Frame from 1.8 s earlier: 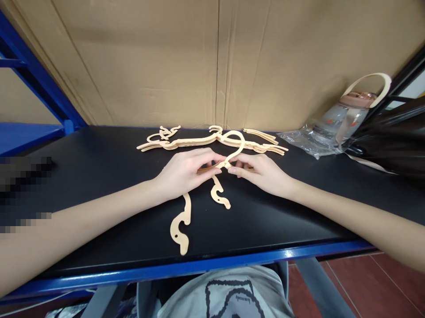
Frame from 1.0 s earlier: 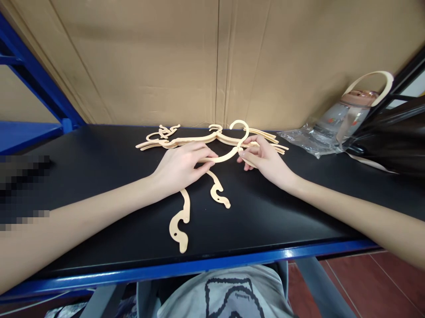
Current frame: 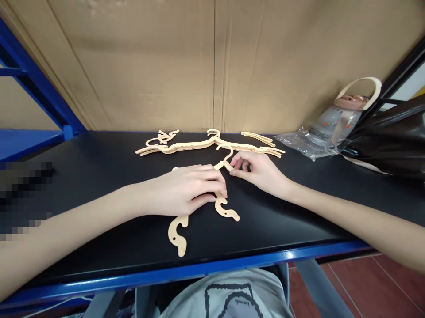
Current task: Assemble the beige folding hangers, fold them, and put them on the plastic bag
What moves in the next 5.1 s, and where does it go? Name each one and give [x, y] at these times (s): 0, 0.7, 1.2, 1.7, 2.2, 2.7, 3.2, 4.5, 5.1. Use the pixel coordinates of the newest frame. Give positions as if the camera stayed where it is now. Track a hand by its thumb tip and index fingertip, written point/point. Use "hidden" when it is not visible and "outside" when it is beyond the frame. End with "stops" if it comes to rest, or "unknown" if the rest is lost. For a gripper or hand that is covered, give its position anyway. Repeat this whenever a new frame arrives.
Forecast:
beige hanger extension arm: [222, 205] [226, 179] [219, 168] [205, 162] [159, 173] [161, 172] [157, 165] [161, 166] [163, 166]
left hand: [217, 195]/[223, 203] [214, 179]/[222, 181] [219, 179]/[220, 165] [207, 162]/[199, 169] [163, 166]/[157, 167] [170, 175]/[167, 175] [170, 172]/[165, 170] [174, 166]/[167, 174] [186, 170]/[171, 175]
right hand: [230, 172]/[232, 169] [233, 161]/[235, 174] [226, 175]/[242, 184] [225, 174]/[232, 179] [227, 177]/[228, 179] [195, 175]/[197, 170] [184, 172]/[187, 173] [186, 168]/[185, 171] [187, 167]/[186, 169]

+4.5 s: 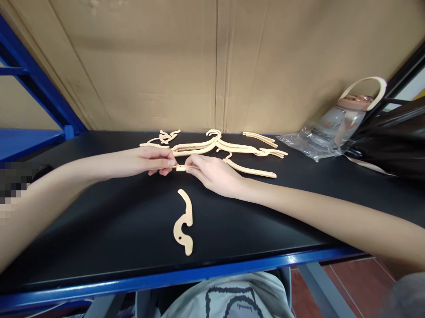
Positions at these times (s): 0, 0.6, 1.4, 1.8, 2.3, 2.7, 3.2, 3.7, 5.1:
beige hanger extension arm: [163, 166] [166, 166] [165, 171] [166, 173] [166, 173] [166, 175] [166, 178] [165, 173] [153, 176]
left hand: [177, 166]/[169, 174] [188, 170]/[173, 175] [188, 165]/[178, 180] [188, 169]/[176, 181] [184, 170]/[177, 185] [187, 166]/[176, 184] [188, 167]/[178, 188] [178, 178]/[171, 188] [179, 171]/[179, 165]
right hand: [188, 169]/[187, 171] [189, 168]/[188, 170] [186, 173]/[187, 172] [185, 176]/[187, 174] [185, 174]/[187, 174] [185, 174]/[188, 174] [184, 174]/[187, 174] [184, 172]/[186, 173] [230, 155]/[233, 151]

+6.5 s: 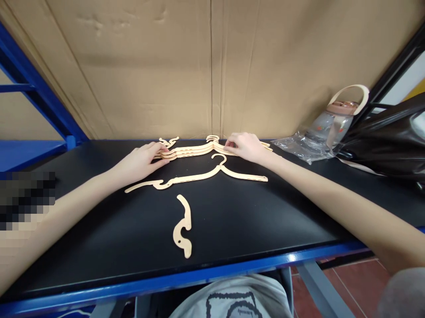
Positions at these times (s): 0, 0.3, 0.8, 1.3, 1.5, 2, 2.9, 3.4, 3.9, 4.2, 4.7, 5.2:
beige hanger extension arm: [183, 224] [183, 224] [183, 224] [183, 224] [183, 224] [183, 224] [183, 224] [183, 224] [188, 226] [195, 226] [208, 211] [215, 209]
left hand: [169, 160]/[168, 154] [170, 157]/[168, 149] [171, 157]/[165, 154] [173, 157]/[165, 155] [174, 158]/[164, 156] [173, 157]/[165, 157] [173, 160]/[166, 153] [185, 160]/[183, 150] [199, 184]/[204, 179] [197, 181]/[201, 180] stops
right hand: [224, 147]/[229, 150] [230, 156]/[234, 147] [247, 154]/[252, 155] [247, 155]/[252, 156] [247, 155]/[252, 156] [247, 155]/[251, 156] [245, 156]/[250, 156] [221, 167]/[222, 159] [199, 229]/[182, 229] [196, 228]/[201, 223] [198, 214]/[213, 210] [206, 214]/[214, 210]

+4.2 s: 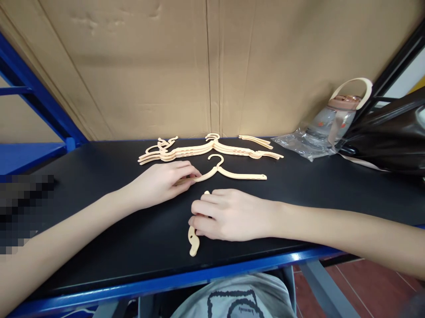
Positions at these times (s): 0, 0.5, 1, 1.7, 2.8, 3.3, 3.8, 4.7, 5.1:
beige folding hanger body: [218, 169] [217, 169] [217, 170] [200, 180] [194, 186] [189, 190] [186, 190] [183, 195] [184, 194]
beige hanger extension arm: hidden hidden hidden [82, 211] [137, 169] [140, 168] [144, 166] [154, 166] [153, 167]
beige hanger extension arm: [195, 226] [208, 211] [215, 208] [227, 190] [244, 180] [251, 168] [248, 174] [252, 175] [251, 177]
left hand: [195, 181]/[200, 179] [195, 182]/[198, 181] [194, 182]/[197, 181] [198, 187]/[202, 177] [234, 189]/[226, 186] [224, 190]/[222, 188] [235, 184]/[218, 191] [236, 182]/[220, 193] [239, 184]/[223, 195]
right hand: [195, 229]/[200, 223] [197, 215]/[212, 209] [205, 215]/[213, 210] [212, 191]/[215, 184] [229, 184]/[234, 181] [234, 170]/[238, 171] [229, 176]/[235, 178] [233, 176]/[242, 178] [236, 176]/[245, 180]

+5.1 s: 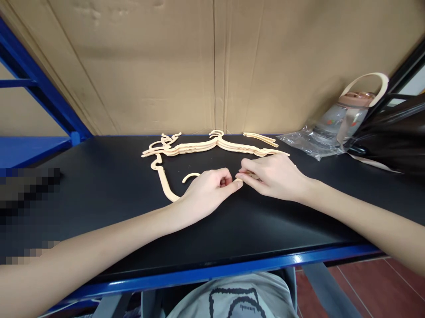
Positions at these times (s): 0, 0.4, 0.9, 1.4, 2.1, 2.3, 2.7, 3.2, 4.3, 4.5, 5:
beige hanger extension arm: [156, 162] [153, 162] [153, 162] [149, 162] [146, 159] stops
left hand: [244, 182]/[227, 192] [245, 186]/[228, 194] [249, 186]/[228, 192] [238, 180]/[229, 188] [234, 184]/[236, 182] [235, 182]/[234, 181] [234, 182]/[235, 181] [237, 179]/[233, 181] [238, 181]/[235, 182] stops
right hand: [241, 174]/[250, 178] [241, 177]/[251, 181] [237, 180]/[253, 181] [239, 181]/[244, 176] [236, 182]/[241, 178] [236, 182]/[241, 178] [236, 185]/[246, 180] [236, 179]/[245, 177] stops

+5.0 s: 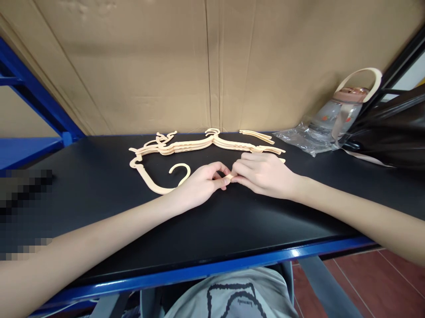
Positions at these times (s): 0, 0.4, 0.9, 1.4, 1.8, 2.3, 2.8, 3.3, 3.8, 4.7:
beige folding hanger body: [179, 185] [179, 184] [181, 184] [183, 186] [184, 184] [207, 167] [231, 145] [215, 126] [213, 133] [214, 134]
beige hanger extension arm: [135, 158] [128, 158] [122, 165] [131, 162] [133, 162] [150, 162] [155, 147] [159, 135] [162, 139] hidden
beige hanger extension arm: [252, 171] [252, 173] [253, 168] [254, 175] [255, 174] [275, 154] [292, 138] [269, 137] [266, 140] [264, 144]
left hand: [234, 178]/[231, 181] [234, 179]/[229, 183] [231, 181]/[228, 181] [235, 187]/[227, 187] [237, 184]/[230, 182] [232, 179]/[227, 158] [217, 171]/[215, 158] [180, 135]/[165, 138] [179, 140]/[167, 144] [180, 150]/[173, 151]
right hand: [232, 177]/[238, 177] [233, 177]/[240, 179] [235, 172]/[236, 173] [236, 175]/[248, 184] [233, 173]/[251, 181] [252, 151]/[281, 151] [271, 121]/[282, 140] [257, 137]/[257, 137] [254, 147]/[255, 144] [253, 150]/[259, 150]

